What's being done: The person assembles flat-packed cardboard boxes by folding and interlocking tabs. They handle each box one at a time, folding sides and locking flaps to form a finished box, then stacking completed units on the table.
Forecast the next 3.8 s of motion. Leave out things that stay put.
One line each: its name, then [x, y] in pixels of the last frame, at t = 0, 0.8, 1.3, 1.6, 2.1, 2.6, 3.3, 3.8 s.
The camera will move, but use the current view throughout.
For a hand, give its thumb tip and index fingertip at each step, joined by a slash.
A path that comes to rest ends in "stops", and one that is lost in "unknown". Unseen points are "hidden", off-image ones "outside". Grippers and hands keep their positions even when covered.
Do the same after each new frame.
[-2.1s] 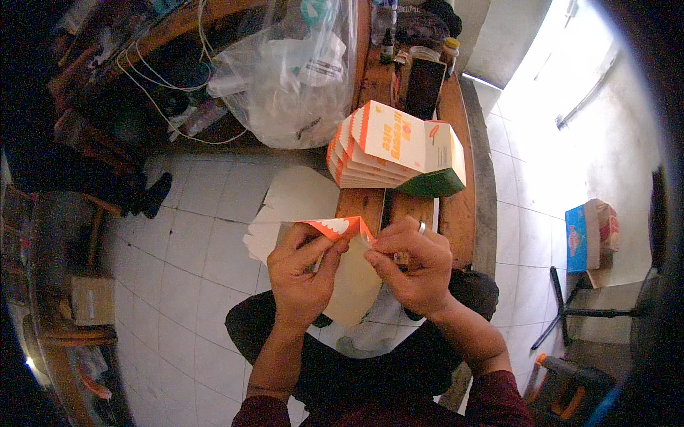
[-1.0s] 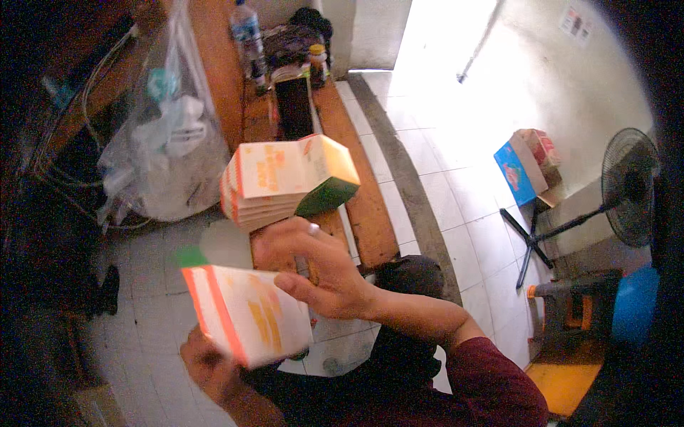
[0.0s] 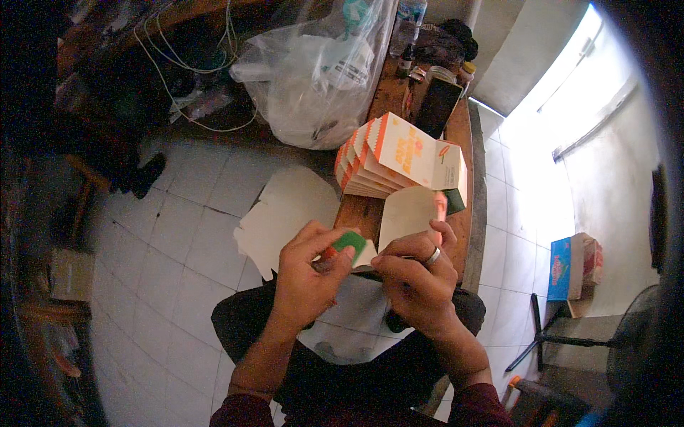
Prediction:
orange, white and green cardboard food box: [390, 237] [382, 231] [379, 228] [373, 227] [363, 245] [352, 297] [381, 260] [364, 248]
left hand: [350, 253]/[349, 233] [347, 284]/[366, 261] [347, 288]/[364, 264] [345, 294]/[366, 254] [361, 275]/[344, 210] [330, 232]/[340, 227] [350, 243]/[355, 245] [321, 225]/[331, 227]
right hand: [384, 263]/[380, 269] [373, 286]/[367, 287] [370, 286]/[364, 289] [368, 286]/[367, 283] [376, 271]/[373, 264] [412, 259]/[412, 244] [416, 235]/[407, 231] [389, 236]/[363, 233]

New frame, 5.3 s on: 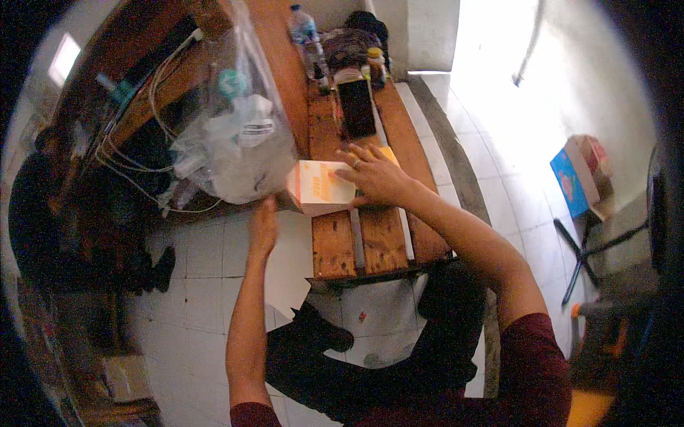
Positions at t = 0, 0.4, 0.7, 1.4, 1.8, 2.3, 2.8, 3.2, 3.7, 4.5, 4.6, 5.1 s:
orange, white and green cardboard food box: [340, 179] [342, 168] [343, 165] [354, 163] stops
orange, white and green cardboard food box: [289, 262] [289, 262] [275, 254] [281, 276] [316, 281] [209, 268] [269, 255] [301, 240] [304, 239] [287, 249] [287, 248] [249, 258]
left hand: [281, 209]/[277, 200] [303, 309]/[287, 277] [287, 293]/[282, 279] [211, 331]/[203, 320] [298, 270]/[299, 260] [269, 306]/[252, 300] [289, 287]/[277, 279] [323, 264]/[316, 259] [337, 261]/[330, 253] [336, 262]/[330, 250] [336, 263]/[331, 251] [306, 276]/[297, 272]
right hand: [350, 205]/[338, 170] [342, 213]/[331, 171] [345, 213]/[335, 171] [334, 234]/[325, 198] [346, 239]/[339, 223] [326, 330]/[304, 297] [345, 263]/[346, 255] [354, 255]/[361, 250] [349, 257]/[359, 257] [343, 257]/[349, 257] [344, 257]/[350, 258] [338, 281]/[328, 256]

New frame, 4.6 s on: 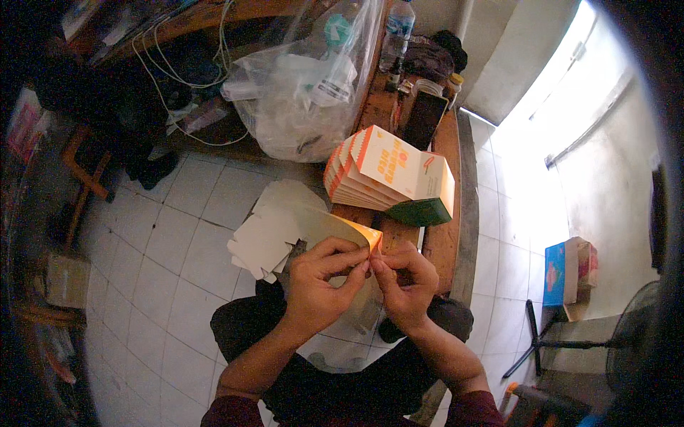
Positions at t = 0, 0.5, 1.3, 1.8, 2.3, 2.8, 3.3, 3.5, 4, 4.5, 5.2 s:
orange, white and green cardboard food box: [353, 237] [333, 231] [368, 263] [359, 268] [361, 258] [372, 251] [266, 244] [358, 202] [318, 237] [288, 251] [278, 270]
left hand: [365, 265]/[366, 250] [339, 269]/[331, 261] [339, 250]/[339, 247] [346, 270]/[360, 247] [338, 283]/[362, 255] [347, 299]/[361, 273] [201, 314]/[191, 299] [351, 339]/[361, 316] [294, 247]/[294, 226] [318, 271]/[314, 259] [334, 285]/[315, 260]
right hand: [374, 262]/[380, 264] [360, 284]/[360, 254] [381, 264]/[386, 248] [368, 275]/[367, 270] [364, 278]/[362, 283] [362, 289]/[364, 286] [371, 328]/[373, 302] [371, 289]/[368, 242] [368, 287]/[354, 275] [379, 260]/[384, 257] [357, 274]/[360, 268]

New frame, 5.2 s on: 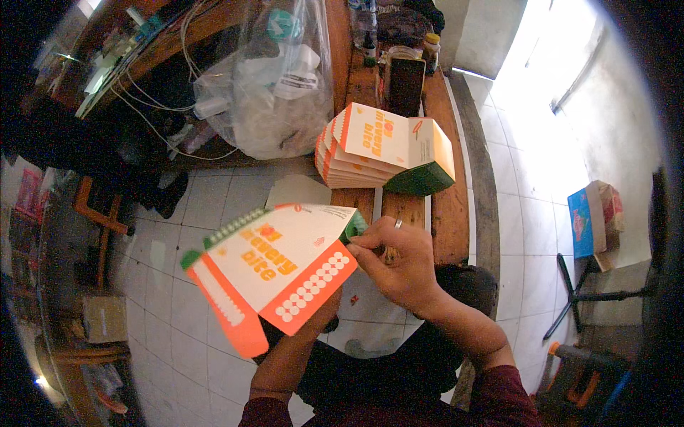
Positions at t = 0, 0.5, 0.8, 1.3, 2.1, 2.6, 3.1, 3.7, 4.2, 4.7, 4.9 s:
orange, white and green cardboard food box: [283, 262] [259, 180] [280, 197] [318, 192] [347, 285] [343, 266] [344, 284] [352, 268] [387, 227] [368, 225] [359, 225]
left hand: [344, 267]/[323, 245] [251, 236]/[247, 212] [244, 238]/[258, 215] [279, 232]/[289, 214] [341, 278]/[341, 271] [341, 280]/[342, 276] [356, 294]/[350, 253] [346, 262]/[341, 247] [347, 264]/[347, 244] [342, 280]/[356, 254] [341, 288]/[356, 257]
right hand: [358, 253]/[359, 246] outside outside [383, 236]/[381, 209] [367, 285]/[355, 281] [360, 283]/[356, 280] [366, 285]/[352, 270] [376, 260]/[371, 249] [364, 271]/[358, 277] [364, 274]/[360, 278] [365, 275]/[355, 272]

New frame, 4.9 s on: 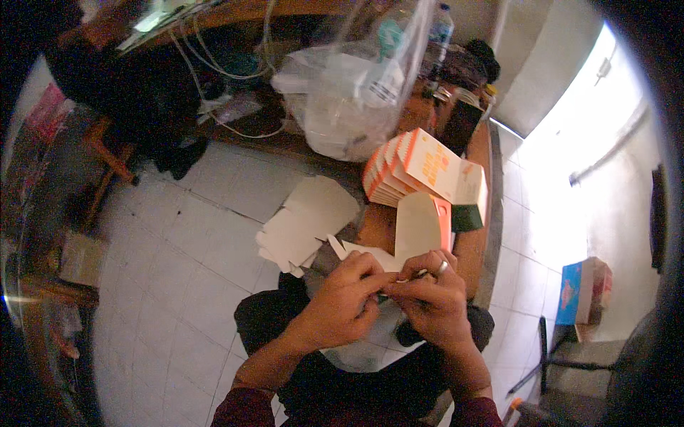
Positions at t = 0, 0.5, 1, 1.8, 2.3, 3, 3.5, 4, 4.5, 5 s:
orange, white and green cardboard food box: [406, 246] [389, 265] [372, 247] [386, 290] [376, 285] [371, 274] [378, 249] [370, 244] [363, 249] [361, 271]
left hand: [371, 301]/[394, 274] [395, 301]/[411, 261] [370, 272]/[371, 254] [377, 269]/[379, 256] [360, 251]/[362, 247] [371, 255]/[367, 250] [380, 262]/[378, 241] [382, 262]/[382, 243] [385, 266]/[387, 248] [379, 270]/[376, 254]
right hand: [397, 294]/[395, 289] [408, 291]/[411, 251] [388, 290]/[400, 273] [415, 285]/[420, 282] [414, 274]/[419, 270] [401, 278]/[407, 275] [394, 275]/[402, 271] [394, 268]/[400, 264] [397, 265]/[402, 261] [398, 275]/[404, 270]

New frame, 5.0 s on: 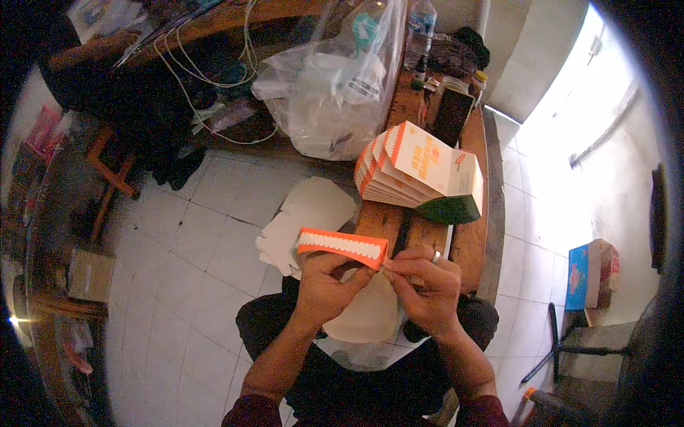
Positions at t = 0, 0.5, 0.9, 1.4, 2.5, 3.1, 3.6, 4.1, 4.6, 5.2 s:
orange, white and green cardboard food box: [353, 272] [364, 231] [368, 257] [364, 256] [378, 296] [388, 280] [370, 265] [396, 244] [419, 175] [416, 171]
left hand: [371, 271]/[368, 254] [371, 261]/[373, 243] [375, 268]/[377, 260] [355, 252]/[360, 257] [370, 249]/[370, 245] [361, 251]/[365, 260] [335, 235]/[350, 249] [294, 201]/[367, 184] [385, 163]/[375, 137] [406, 197]/[401, 177]
right hand: [390, 274]/[395, 269] [380, 273]/[397, 240] [365, 277]/[381, 232] [343, 293]/[388, 216] [407, 248]/[399, 260] [412, 250]/[406, 259] [402, 249]/[383, 255] [414, 304]/[453, 234] [433, 206]/[435, 157] [419, 211]/[416, 155]

